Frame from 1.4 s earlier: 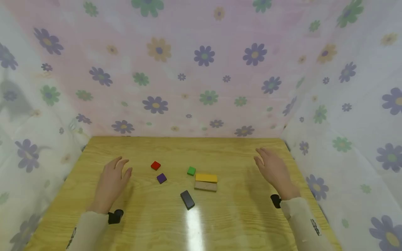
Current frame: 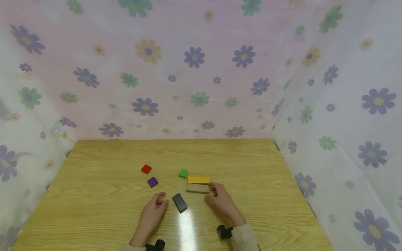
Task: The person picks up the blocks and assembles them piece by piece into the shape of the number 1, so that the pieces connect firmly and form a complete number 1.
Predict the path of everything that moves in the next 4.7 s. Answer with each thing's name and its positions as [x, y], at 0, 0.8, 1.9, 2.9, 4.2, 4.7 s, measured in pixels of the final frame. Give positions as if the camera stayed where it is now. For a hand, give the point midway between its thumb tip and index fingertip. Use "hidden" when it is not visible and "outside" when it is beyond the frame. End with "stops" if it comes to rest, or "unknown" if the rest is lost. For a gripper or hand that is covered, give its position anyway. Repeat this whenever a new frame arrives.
long plain wooden block: [198, 188] [196, 189] [187, 196] [178, 189] [184, 199] [182, 199]
black rectangular block: [180, 203] [180, 203] [180, 203] [184, 201] [198, 185] [197, 187]
left hand: [170, 197] [173, 195] [182, 192] [175, 192] [180, 199] [179, 201]
right hand: [211, 190] [206, 193] [200, 197] [191, 194] [200, 181] [200, 182]

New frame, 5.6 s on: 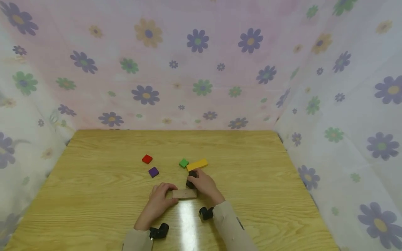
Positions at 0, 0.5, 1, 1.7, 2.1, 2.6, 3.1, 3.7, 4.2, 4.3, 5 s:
long yellow block: [197, 165] [197, 165] [197, 165] [197, 165] [197, 165] [193, 166] [193, 166] [192, 170] [190, 167] [190, 167] [184, 162]
right hand: [193, 175] [191, 175] [190, 178] [188, 180] [195, 175] [205, 165] [199, 166] [198, 170] [195, 168] [195, 167] [189, 163]

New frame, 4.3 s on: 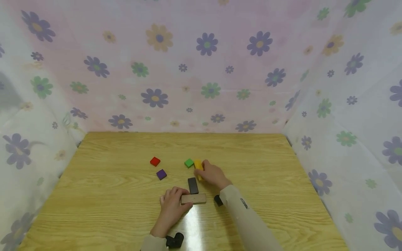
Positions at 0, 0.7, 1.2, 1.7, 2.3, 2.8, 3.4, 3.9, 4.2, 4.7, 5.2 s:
right hand: [202, 170] [197, 166] [196, 167] [197, 171] [196, 173] [196, 174] [196, 177] [197, 179] stops

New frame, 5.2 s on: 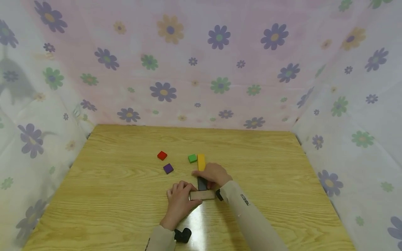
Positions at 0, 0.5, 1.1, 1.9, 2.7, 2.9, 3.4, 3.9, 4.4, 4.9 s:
right hand: [203, 178] [204, 178] [204, 180] [204, 178] [206, 177] [205, 179] [204, 180] [205, 179] [205, 178] [215, 163]

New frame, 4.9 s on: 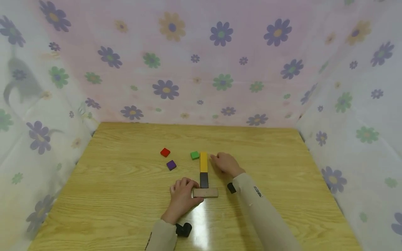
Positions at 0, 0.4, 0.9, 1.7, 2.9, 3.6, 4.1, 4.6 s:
small green square block: [195, 155] [195, 155] [195, 155] [194, 155] [208, 148] [209, 149] [206, 149] [205, 149]
right hand: [217, 161] [208, 152] [203, 151] [196, 154] [212, 147] [214, 148] [209, 149] [205, 151]

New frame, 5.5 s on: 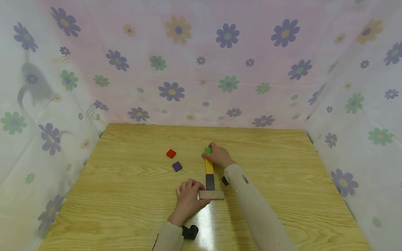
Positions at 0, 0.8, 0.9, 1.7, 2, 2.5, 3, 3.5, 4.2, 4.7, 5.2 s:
right hand: [209, 151] [215, 147] stops

